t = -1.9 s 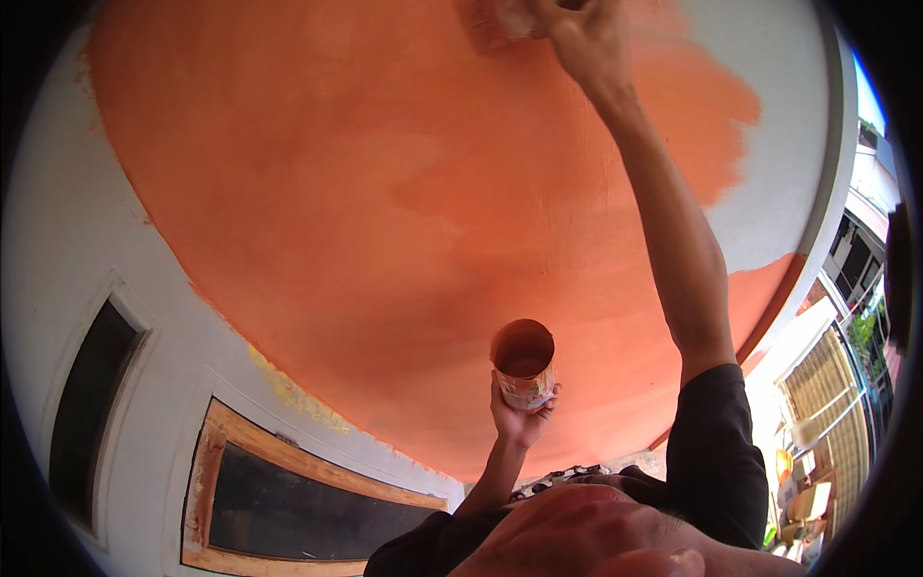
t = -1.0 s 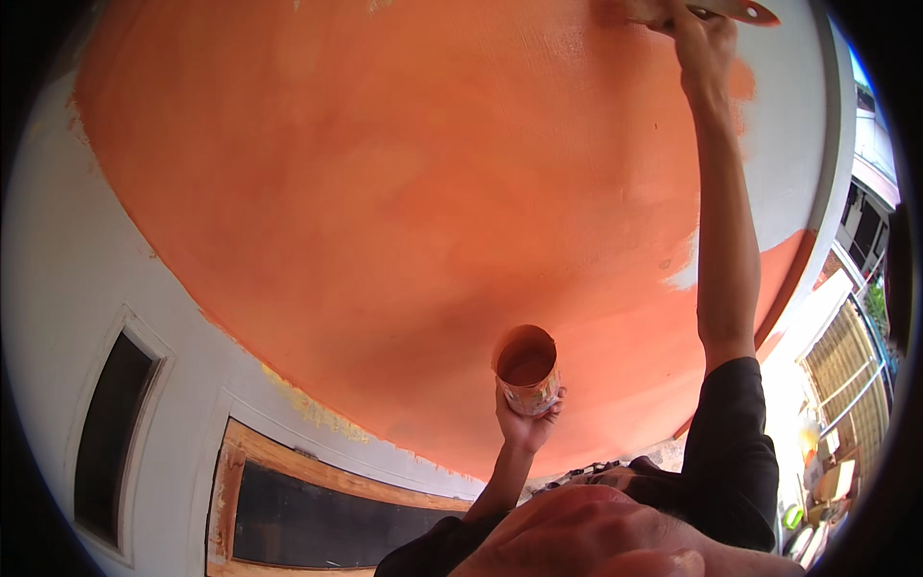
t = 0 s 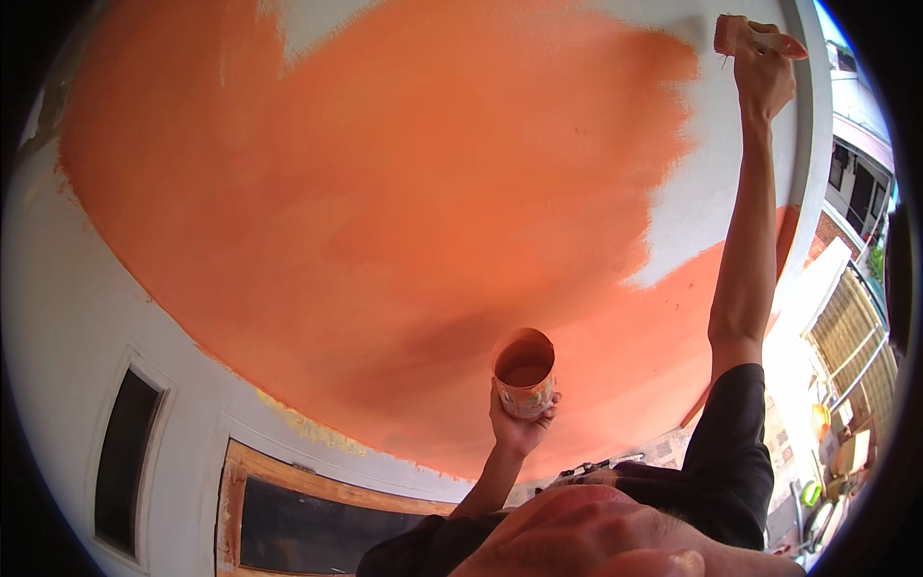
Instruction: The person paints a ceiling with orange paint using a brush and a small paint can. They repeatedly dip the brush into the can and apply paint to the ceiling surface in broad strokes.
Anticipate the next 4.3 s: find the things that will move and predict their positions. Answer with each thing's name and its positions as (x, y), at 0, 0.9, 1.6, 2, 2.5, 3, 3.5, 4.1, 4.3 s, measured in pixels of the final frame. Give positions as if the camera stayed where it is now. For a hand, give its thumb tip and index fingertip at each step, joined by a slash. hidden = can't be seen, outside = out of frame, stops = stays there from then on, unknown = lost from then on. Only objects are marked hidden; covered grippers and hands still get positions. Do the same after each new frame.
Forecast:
small paint can: (524, 372) (530, 358) (528, 367) (522, 369) (497, 386) (490, 391) (496, 382) (503, 391) (504, 386)
flat paintbrush: (753, 39) (670, 23) (474, 34) (336, 84) (442, 40) outside (252, 138) (713, 38) (471, 125)
left hand: (496, 379)/(538, 366) (509, 364)/(550, 355) (504, 373)/(545, 366) (497, 373)/(541, 366) (468, 396)/(507, 379) (462, 399)/(497, 384) (469, 390)/(507, 376) (474, 400)/(513, 384) (479, 396)/(519, 382)
right hand: (728, 20)/(737, 21) outside/(692, 3) outside (363, 97)/(369, 89) (433, 33)/(443, 32) outside (278, 129)/(260, 127) (686, 26)/(691, 22) (483, 115)/(467, 105)

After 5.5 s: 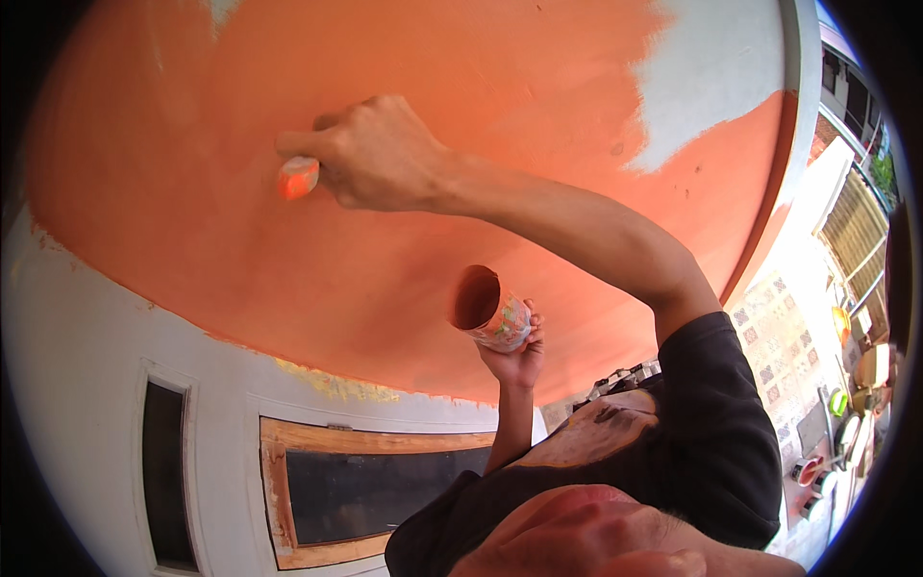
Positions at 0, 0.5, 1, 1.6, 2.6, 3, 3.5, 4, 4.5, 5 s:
small paint can: (490, 307) (494, 313) (499, 319) (523, 322) (558, 335) (567, 339) (564, 342) (558, 336) (570, 328) (575, 311)
flat paintbrush: (306, 166) (460, 108) (610, 84) (701, 242) (629, 252) (583, 293) (558, 316) (552, 319) (566, 294) (584, 298)
left hand: (478, 323)/(512, 297) (482, 327)/(515, 302) (489, 331)/(526, 310) (503, 327)/(541, 308) (519, 331)/(560, 313) (525, 328)/(566, 307) (528, 328)/(561, 307) (517, 329)/(555, 308) (519, 329)/(564, 307) (532, 316)/(569, 300)
right hand: (332, 156)/(318, 147) outside (579, 82)/(572, 69) (700, 230)/(703, 234) (647, 233)/(630, 232) (577, 300)/(571, 291) (549, 334)/(545, 325) (544, 333)/(544, 326) (555, 313)/(558, 304) (579, 298)/(558, 287)

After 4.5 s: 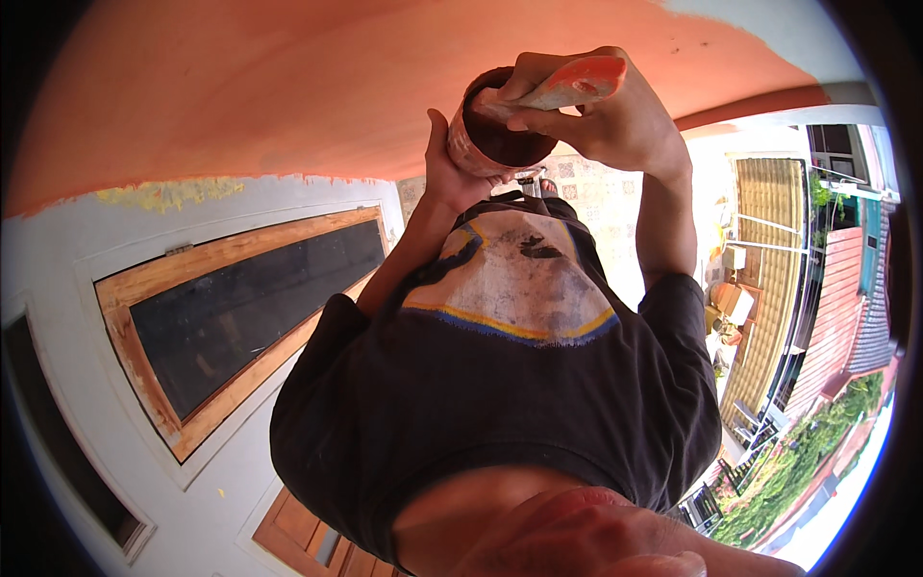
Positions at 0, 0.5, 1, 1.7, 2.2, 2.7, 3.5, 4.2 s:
small paint can: (495, 127) (508, 108) (526, 88) (522, 102) (511, 105) (524, 103) (534, 112) (488, 64)
flat paintbrush: (541, 95) (575, 115) (608, 97) (612, 62) (602, 64) (641, 79) (629, 98) (630, 37)
left hand: (419, 109)/(495, 98) (443, 96)/(505, 91) (454, 79)/(521, 77) (442, 93)/(501, 85) (441, 94)/(496, 83) (448, 90)/(498, 79) (471, 100)/(507, 86) (433, 61)/(498, 56)
right hand: (514, 116)/(520, 102) (563, 111)/(540, 82) (571, 79)/(562, 44) (596, 56)/(594, 52) (604, 47)/(598, 52) (622, 63)/(632, 62) (607, 85)/(616, 91) (657, 41)/(652, 39)

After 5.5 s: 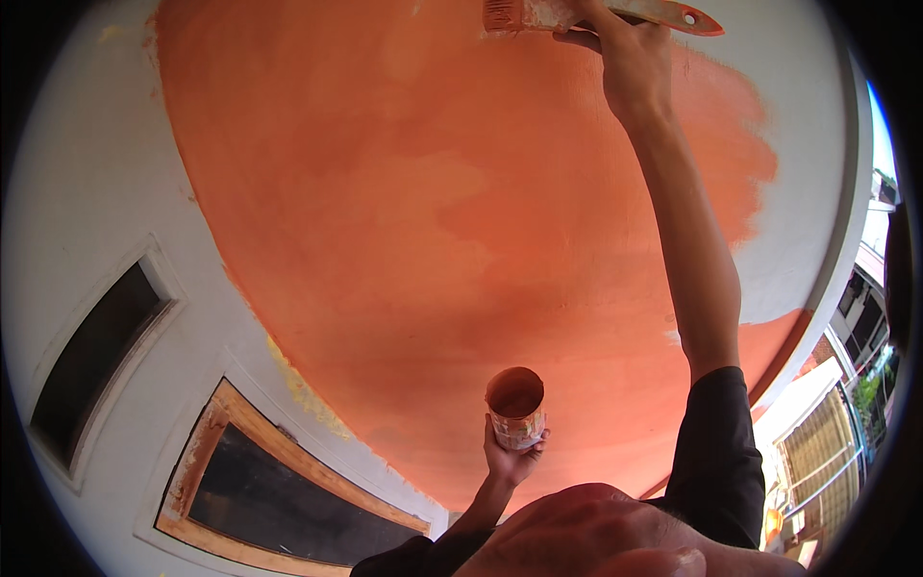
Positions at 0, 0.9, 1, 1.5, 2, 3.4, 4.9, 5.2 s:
small paint can: (515, 407) (519, 415) (518, 414) (524, 414) (522, 413) (527, 421) stops
flat paintbrush: (588, 12) (749, 36) (734, 34) (642, 30) (338, 90) hidden (707, 14) (669, 4)
right hand: outside (723, 34)/(736, 37) (630, 5)/(640, 8) outside/(652, 2) (382, 76)/(366, 68) outside outside outside

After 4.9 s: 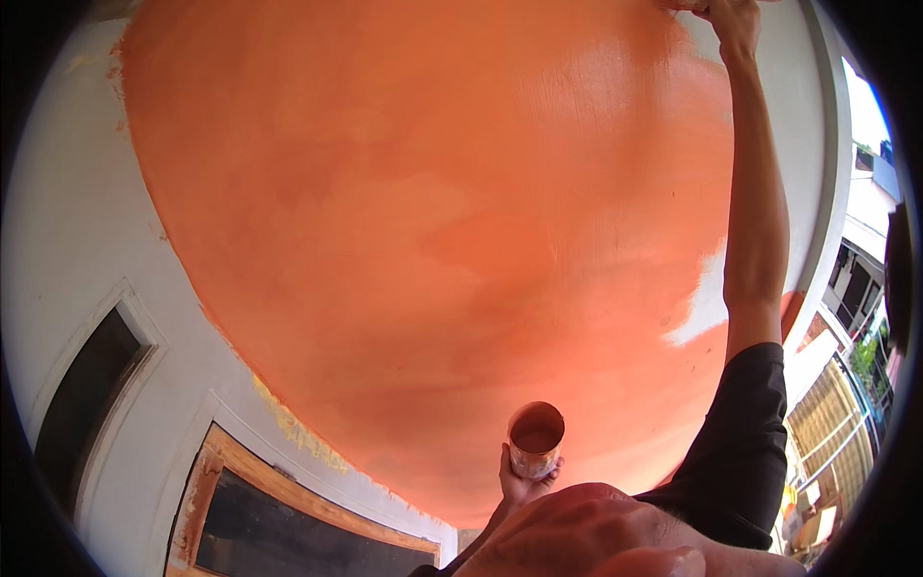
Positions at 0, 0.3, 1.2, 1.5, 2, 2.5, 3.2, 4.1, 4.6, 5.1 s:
small paint can: (535, 439) (538, 433) (547, 431) (541, 436) (544, 434) (562, 432) (555, 435) (560, 429) (571, 421) (571, 425)
flat paintbrush: (692, 4) outside outside (584, 2) (666, 28) (725, 58) outside (540, 9) (708, 71) (719, 74)
left hand: (502, 441)/(543, 430) (510, 437)/(552, 430) (517, 433)/(563, 426) (515, 439)/(557, 430) (519, 436)/(558, 429) (535, 432)/(575, 428) (526, 437)/(569, 429) (535, 431)/(576, 424) (550, 423)/(587, 420) (549, 425)/(586, 422)
right hand: outside outside outside outside outside (743, 31)/(741, 33) (418, 26)/(405, 17) (568, 18)/(565, 11) (719, 61)/(716, 71) (792, 70)/(792, 77)

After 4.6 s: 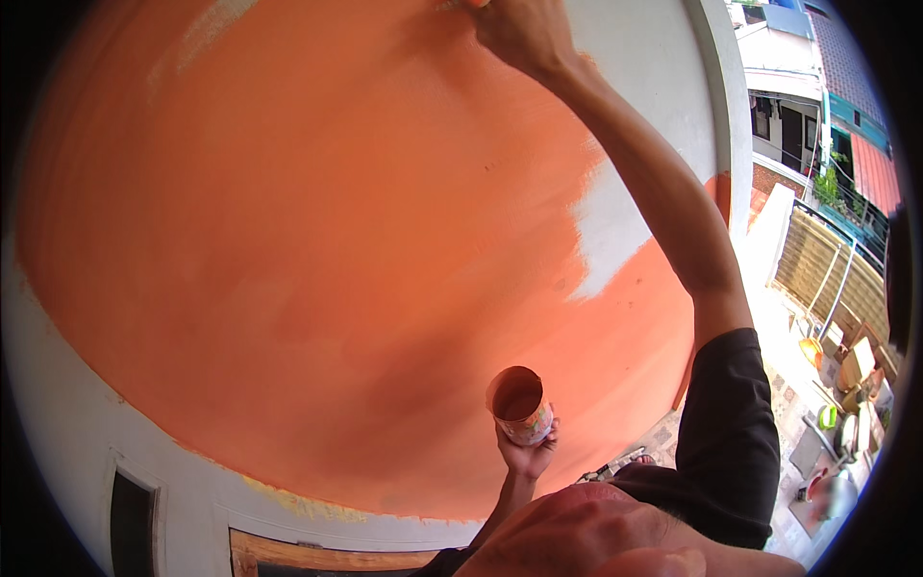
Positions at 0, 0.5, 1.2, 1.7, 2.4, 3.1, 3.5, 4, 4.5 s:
small paint can: (519, 405) (520, 409) (507, 419) (501, 420) (498, 423) (507, 420) (505, 430) (514, 419) (535, 410)
flat paintbrush: (470, 4) outside outside (126, 290) hidden hidden (553, 137) (601, 389) (653, 343)
left hand: (499, 415)/(534, 398) (498, 417)/(534, 401) (484, 428)/(522, 409) (476, 432)/(514, 411) (474, 435)/(510, 415) (483, 433)/(520, 412) (484, 440)/(519, 418) (497, 426)/(531, 409) (526, 412)/(550, 391)
right hand: outside outside outside (155, 254)/(147, 258) (284, 5)/outside outside (557, 133)/(555, 123) (610, 378)/(607, 377) (665, 341)/(656, 340)

